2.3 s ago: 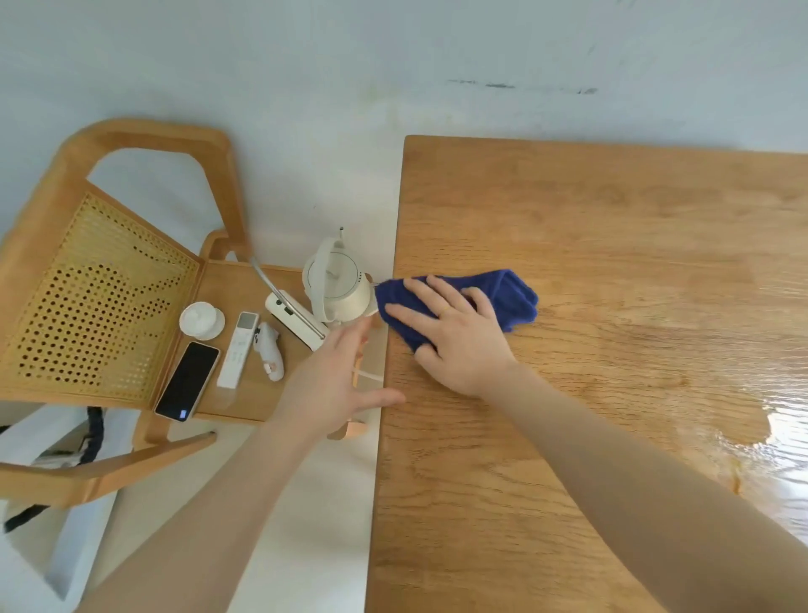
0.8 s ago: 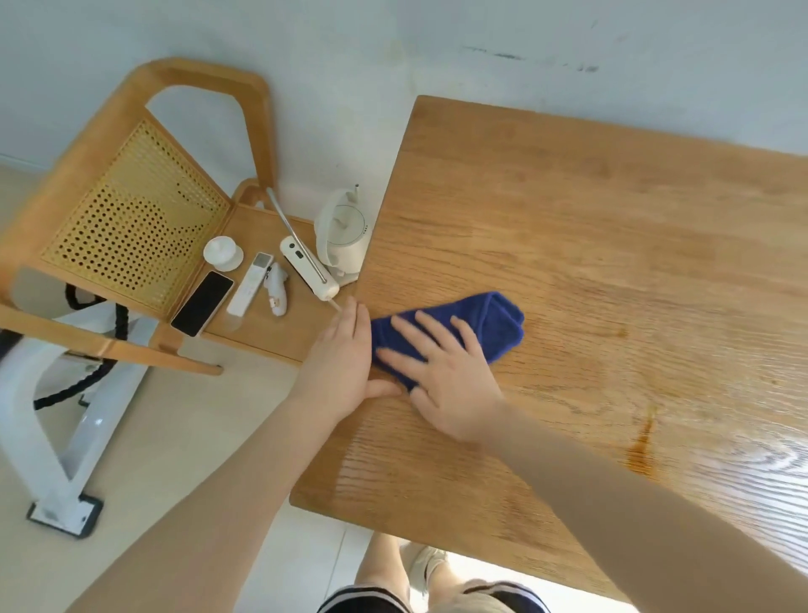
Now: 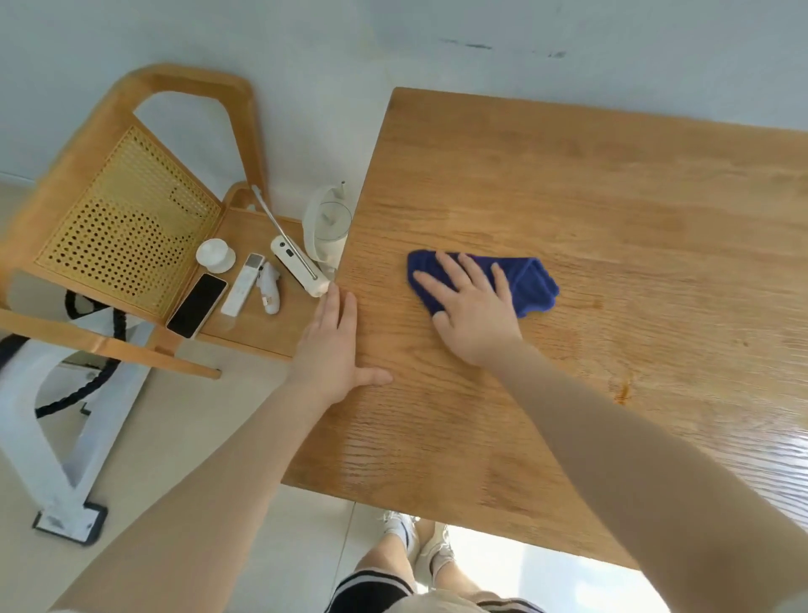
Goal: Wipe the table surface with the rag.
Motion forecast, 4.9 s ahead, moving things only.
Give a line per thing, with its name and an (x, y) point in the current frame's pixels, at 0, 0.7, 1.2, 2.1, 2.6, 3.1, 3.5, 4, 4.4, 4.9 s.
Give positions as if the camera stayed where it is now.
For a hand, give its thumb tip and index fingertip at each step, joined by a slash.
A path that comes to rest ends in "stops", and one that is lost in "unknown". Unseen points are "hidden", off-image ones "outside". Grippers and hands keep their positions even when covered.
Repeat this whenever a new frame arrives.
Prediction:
blue rag: (482, 281) (547, 266) (542, 266) (587, 343) (606, 315) (602, 280) (640, 280) (662, 280) (673, 356) (723, 342)
left hand: (397, 373)/(346, 284) (445, 370)/(428, 267) (445, 368)/(427, 266) (533, 374)/(503, 279) (539, 384)/(506, 281) (547, 361)/(511, 280) (573, 364)/(558, 261) (570, 365)/(558, 262) (582, 344)/(600, 266) (674, 372)/(633, 284)
right hand: (438, 306)/(419, 270) (495, 272)/(490, 235) (491, 277)/(482, 240) (547, 384)/(512, 338) (555, 340)/(534, 295) (552, 297)/(542, 256) (586, 289)/(583, 246) (607, 291)/(601, 248) (624, 385)/(595, 334) (682, 379)/(648, 328)

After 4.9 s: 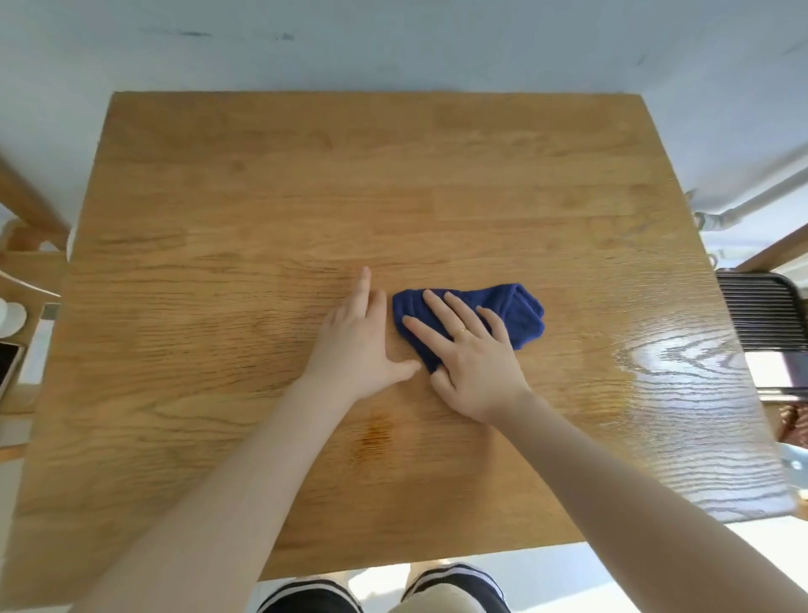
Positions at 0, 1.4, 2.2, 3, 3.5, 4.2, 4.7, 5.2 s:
blue rag: (468, 319) (539, 293) (563, 317) (659, 280) (641, 327) (674, 340) (703, 321) (718, 344)
left hand: (424, 361)/(383, 280) (449, 381)/(432, 281) (501, 383)/(461, 271) (493, 368)/(535, 307) (557, 418)/(524, 314) (558, 420)/(526, 318) (635, 441)/(590, 332) (638, 492)/(577, 384)
right hand: (437, 364)/(410, 318) (487, 302)/(478, 265) (509, 331)/(500, 291) (627, 289)/(593, 263) (629, 353)/(577, 339) (632, 352)/(610, 312) (662, 332)/(645, 302) (693, 368)/(669, 335)

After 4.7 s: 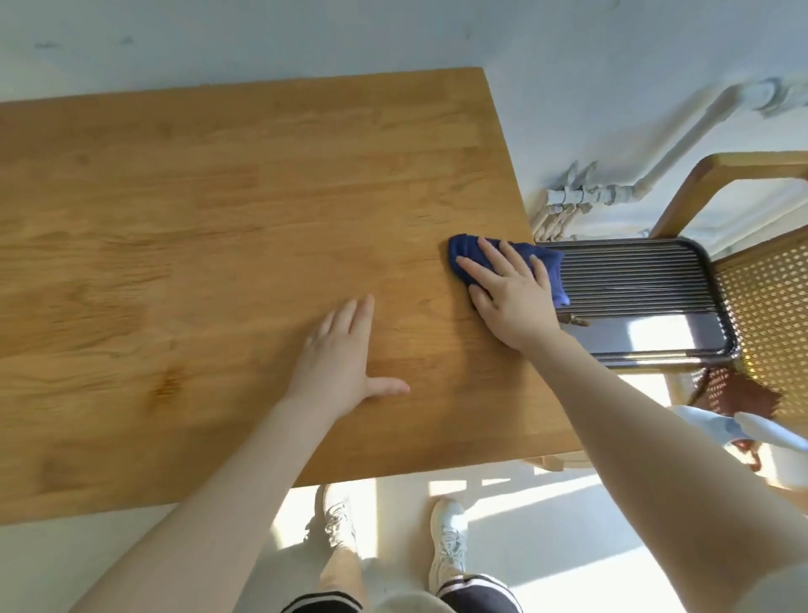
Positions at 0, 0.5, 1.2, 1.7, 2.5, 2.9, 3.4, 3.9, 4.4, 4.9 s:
blue rag: (509, 269) (522, 290) (491, 391) (483, 366) (441, 390) (408, 395) (396, 346) (386, 316) (361, 324) (325, 323)
left hand: (413, 382)/(369, 280) (426, 434)/(368, 333) (423, 434)/(367, 334) (423, 435)/(365, 335) (342, 450)/(288, 352) (338, 457)/(293, 352) (322, 460)/(292, 350) (322, 456)/(291, 346) (274, 436)/(235, 332) (198, 461)/(114, 370)
right hand: (470, 283)/(458, 255) (497, 314)/(479, 286) (448, 440)/(423, 405) (439, 408)/(415, 373) (411, 442)/(381, 421) (368, 446)/(345, 418) (346, 375)/(330, 345) (339, 337)/(326, 310) (310, 335)/(298, 304) (274, 331)/(262, 302)

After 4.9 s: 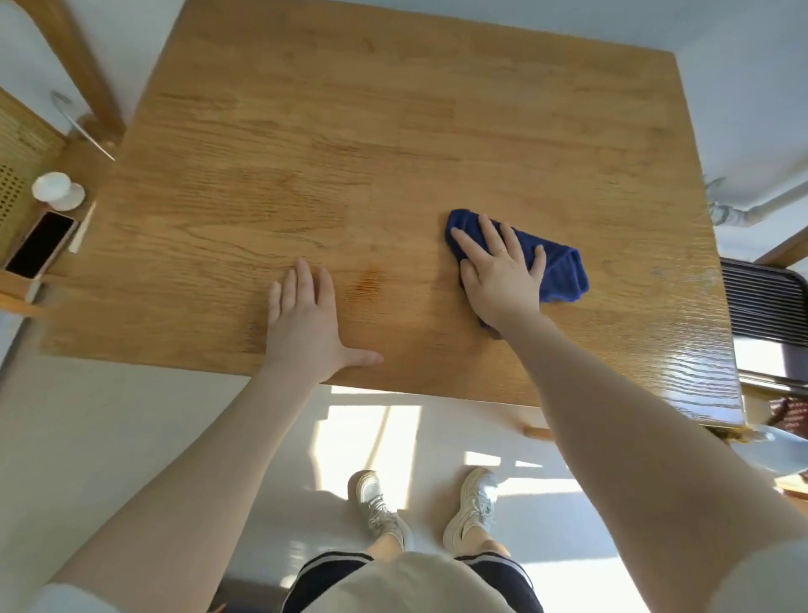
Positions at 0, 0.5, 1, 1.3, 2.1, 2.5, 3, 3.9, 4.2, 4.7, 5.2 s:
blue rag: (516, 259) (478, 265) (436, 286) (429, 273) (418, 295) (370, 318) (342, 327) (321, 252) (262, 305) (230, 281) (162, 283)
left hand: (387, 356)/(322, 257) (382, 360)/(321, 258) (380, 356)/(319, 259) (380, 356)/(305, 259) (346, 330)/(292, 277) (260, 314)/(232, 267) (227, 349)/(179, 262) (203, 357)/(177, 263) (204, 355)/(179, 261) (154, 353)/(88, 252) (53, 316)/(73, 254)
right hand: (466, 257)/(453, 229) (430, 283)/(410, 255) (400, 322)/(371, 301) (390, 310)/(357, 284) (377, 336)/(354, 300) (316, 358)/(295, 316) (286, 358)/(275, 327) (270, 262)/(253, 230) (213, 352)/(198, 331) (179, 332)/(157, 300) (99, 315)/(95, 285)

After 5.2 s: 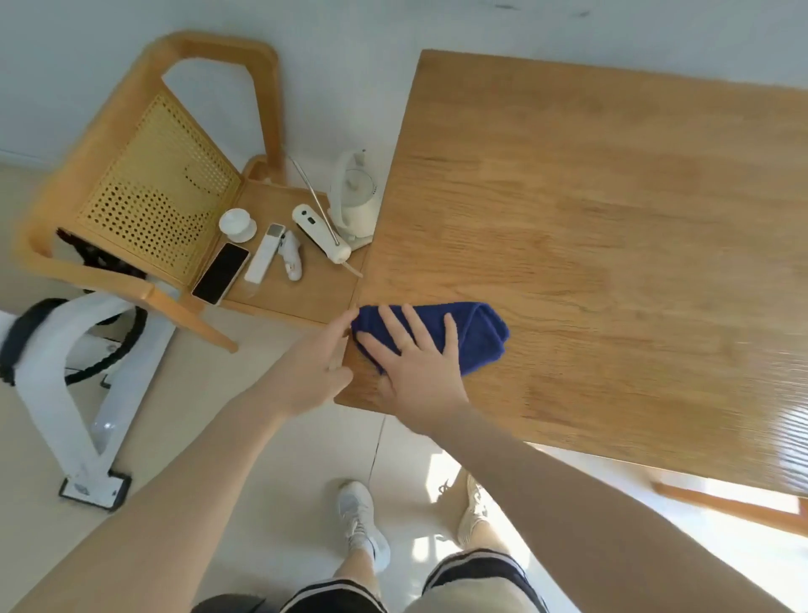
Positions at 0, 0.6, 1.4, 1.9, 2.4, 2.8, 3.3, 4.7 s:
blue rag: (431, 336) (396, 363) (474, 395) (550, 370) (665, 365) (685, 397) (548, 403) (401, 72)
left hand: (349, 365)/(359, 305) (337, 317)/(363, 276) (416, 405)/(413, 320) (455, 386)/(434, 310) (547, 412)/(510, 320) (548, 421)/(510, 320) (492, 406)/(486, 315) (329, 49)/(344, 41)
right hand: (382, 365)/(366, 333) (345, 408)/(334, 385) (414, 401)/(419, 359) (487, 369)/(487, 325) (605, 356)/(603, 312) (635, 418)/(611, 367) (492, 432)/(484, 379) (390, 83)/(383, 65)

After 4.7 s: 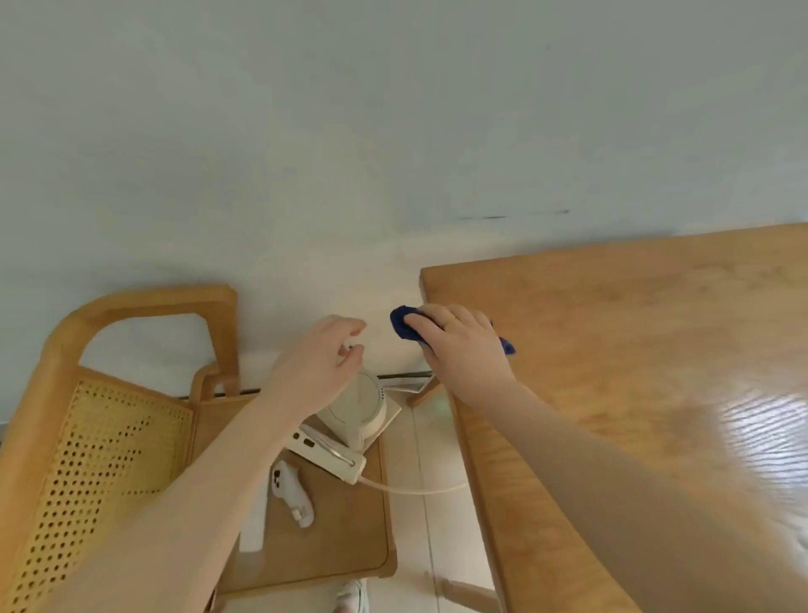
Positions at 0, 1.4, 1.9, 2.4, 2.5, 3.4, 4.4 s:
blue rag: (442, 331) (457, 312) (463, 336) (492, 401) (495, 442) (507, 462) outside
left hand: (362, 338)/(367, 315) (401, 289)/(437, 258) (421, 306)/(430, 266) (463, 348)/(447, 338) (464, 353)/(447, 339) (458, 409)/(439, 391) outside/(504, 550)
right hand: (432, 344)/(417, 326) (415, 351)/(428, 363) (415, 365)/(429, 379) (453, 420)/(478, 374) (470, 455)/(483, 417) (471, 477)/(485, 421) outside

